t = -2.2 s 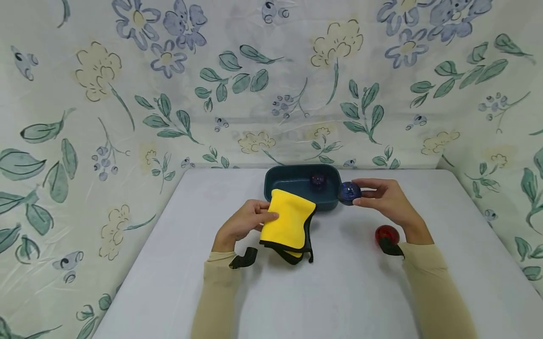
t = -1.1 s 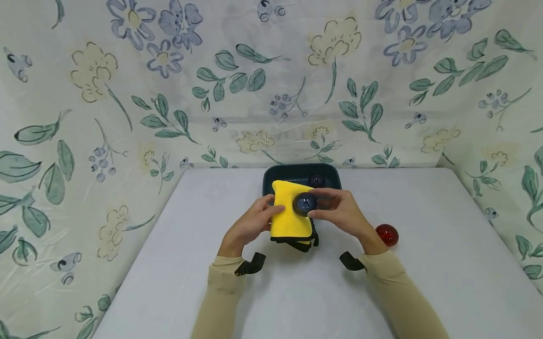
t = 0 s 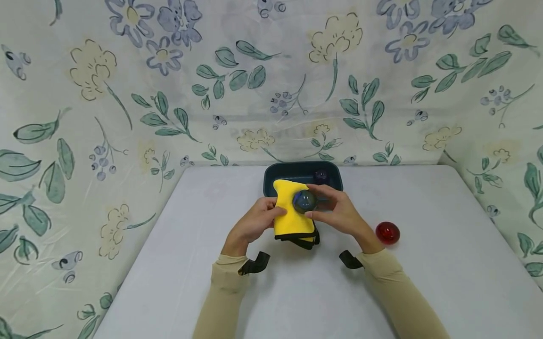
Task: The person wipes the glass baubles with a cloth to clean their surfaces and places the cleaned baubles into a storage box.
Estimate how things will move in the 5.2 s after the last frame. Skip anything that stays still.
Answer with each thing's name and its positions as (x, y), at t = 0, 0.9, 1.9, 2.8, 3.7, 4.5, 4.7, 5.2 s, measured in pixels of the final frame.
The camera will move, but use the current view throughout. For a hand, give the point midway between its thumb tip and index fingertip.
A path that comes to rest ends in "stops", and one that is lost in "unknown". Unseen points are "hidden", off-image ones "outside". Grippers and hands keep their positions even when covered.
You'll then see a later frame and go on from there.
blue glass bauble: (304, 202) (308, 208) (308, 203) (311, 202) (306, 208) (309, 201) (311, 203) (313, 208)

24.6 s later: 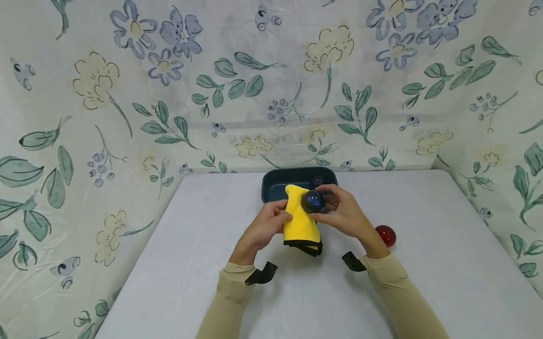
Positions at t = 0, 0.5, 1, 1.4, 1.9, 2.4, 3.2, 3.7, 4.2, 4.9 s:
yellow cloth with black trim: (301, 220) (298, 214) (296, 213) (296, 216) (301, 219) (300, 216) (297, 214) (296, 213) stops
blue glass bauble: (313, 202) (314, 205) (311, 213) (308, 213) (310, 205) (315, 202) (316, 207) (315, 210) (316, 213) (309, 217)
left hand: (282, 208) (277, 201) (276, 200) (278, 203) (281, 204) (280, 203) (277, 200) (276, 200) stops
right hand: (299, 202) (299, 206) (296, 213) (292, 213) (295, 206) (299, 202) (300, 208) (300, 211) (300, 213) (295, 218)

